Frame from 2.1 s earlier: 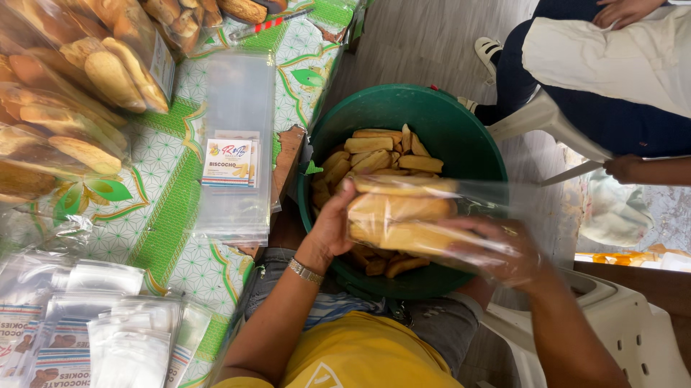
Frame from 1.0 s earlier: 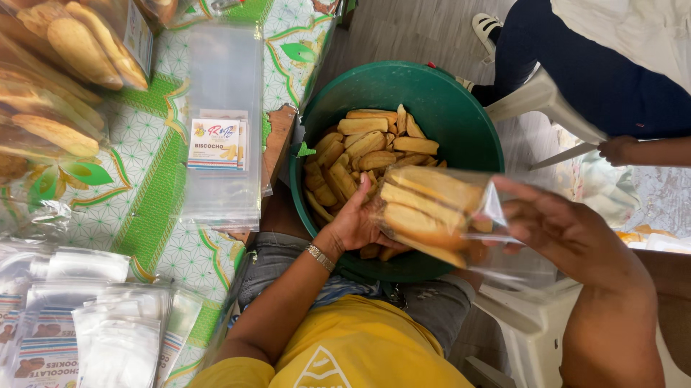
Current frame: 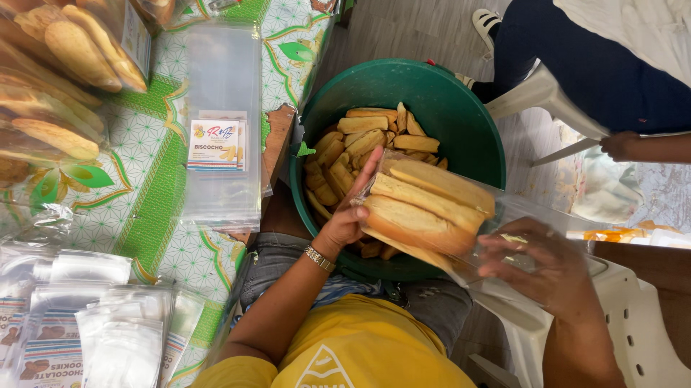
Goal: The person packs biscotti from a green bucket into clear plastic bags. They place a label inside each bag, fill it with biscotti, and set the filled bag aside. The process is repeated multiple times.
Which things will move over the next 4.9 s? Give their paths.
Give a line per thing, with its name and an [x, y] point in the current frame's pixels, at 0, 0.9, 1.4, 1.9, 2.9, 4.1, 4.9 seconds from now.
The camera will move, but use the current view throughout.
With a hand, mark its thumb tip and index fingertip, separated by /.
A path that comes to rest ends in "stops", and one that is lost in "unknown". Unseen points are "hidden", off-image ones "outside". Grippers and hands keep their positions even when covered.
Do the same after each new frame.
clear plastic bag of biscotti: [443, 221] [442, 222] [442, 224] [446, 223] [385, 145] [385, 167] [402, 184]
long golden biscotti piece: hidden hidden hidden hidden hidden [576, 162] [417, 190]
left hand: [366, 215]/[381, 151] [367, 177]/[384, 155] [369, 182]/[388, 157] [364, 227]/[375, 152] [267, 148]/[313, 115] [281, 156]/[322, 125] [308, 165]/[345, 137]
right hand: [482, 272]/[480, 239] [480, 251]/[472, 230] [488, 264]/[483, 242] [475, 253]/[488, 237] [427, 167]/[428, 160] [589, 177]/[598, 174] [427, 217]/[422, 187]

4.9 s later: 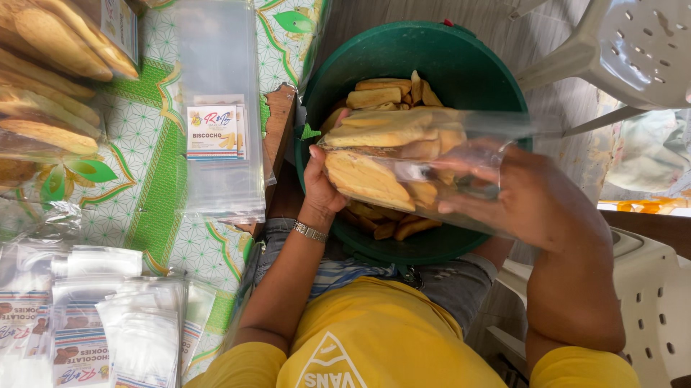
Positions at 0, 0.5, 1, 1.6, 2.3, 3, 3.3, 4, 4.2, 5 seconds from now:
clear plastic bag of biscotti: [410, 164] [415, 167] [423, 167] [390, 169] [381, 182] [439, 208] [444, 214] [445, 216] [442, 205] [446, 191]
long golden biscotti piece: hidden hidden hidden hidden [477, 179] [511, 195] [487, 179] [438, 163] [441, 167] [453, 185]
left hand: [308, 148]/[349, 113] [315, 149]/[355, 114] [322, 150]/[353, 111] [275, 146]/[337, 113] [270, 167]/[308, 101] [352, 263]/[349, 134] [365, 273]/[373, 141] [364, 243]/[376, 123] [345, 186]/[376, 115] [338, 152]/[376, 115]
right hand: [437, 200]/[431, 166] [435, 203]/[421, 174] [444, 194]/[425, 168] [404, 188]/[403, 180] [512, 171]/[508, 164] [577, 218]/[505, 187] [565, 209]/[528, 201] [494, 205]/[488, 180] [491, 214]/[492, 179] [516, 228]/[515, 196]

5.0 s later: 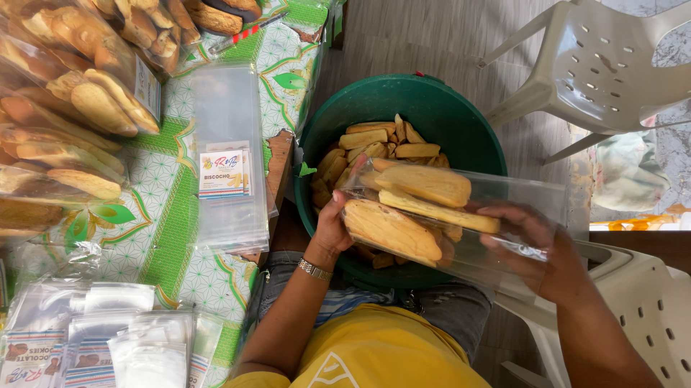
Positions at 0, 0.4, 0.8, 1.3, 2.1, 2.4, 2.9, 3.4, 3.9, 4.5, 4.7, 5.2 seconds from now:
clear plastic bag of biscotti: [432, 218] [438, 230] [425, 220] [406, 180] [401, 225] [404, 219] [406, 205] [403, 201] [397, 190] [393, 219] [274, 208] [74, 214]
long golden biscotti piece: [437, 211] [426, 202] hidden hidden hidden hidden hidden hidden hidden hidden hidden hidden
left hand: [335, 189]/[367, 157] [352, 217]/[371, 158] [343, 202]/[368, 158] [328, 188]/[386, 186] [345, 195]/[374, 193] [346, 196]/[374, 194] [346, 192]/[374, 193] [344, 191]/[376, 192] [339, 192]/[381, 194] [391, 254]/[392, 230] [186, 273]/[179, 266] [49, 254]/outside
right hand: [498, 247]/[492, 217] [496, 248]/[485, 233] [468, 244]/[463, 200] [467, 235]/[464, 220] [421, 211]/[385, 193] [417, 210]/[380, 186] [412, 205]/[382, 190] [423, 212]/[412, 193] [422, 247]/[394, 223] [429, 239]/[405, 226] [423, 222]/[419, 186] [461, 200]/[462, 166]

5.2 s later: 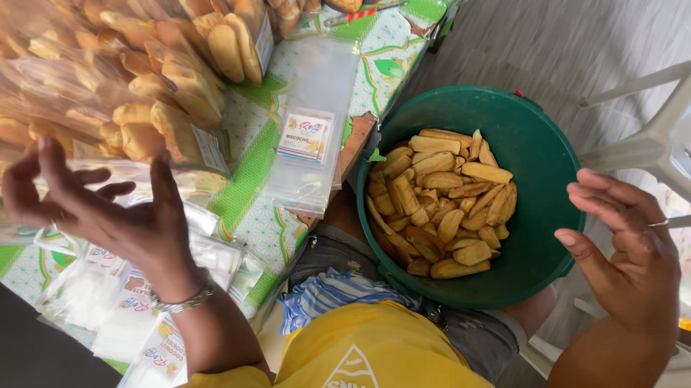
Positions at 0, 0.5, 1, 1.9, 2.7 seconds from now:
empty clear bag with biscocho label: [312, 124] [316, 120] [511, 193] [453, 217] [469, 233]
left hand: [172, 155]/[94, 136] [310, 149]/[275, 125] [447, 219]/[446, 199] [445, 164]/[439, 201] [468, 213]/[466, 211]
right hand: [556, 232]/[573, 197] [531, 257]/[538, 232] [518, 202]/[518, 182] [447, 198]/[458, 213] [492, 196]/[489, 214]

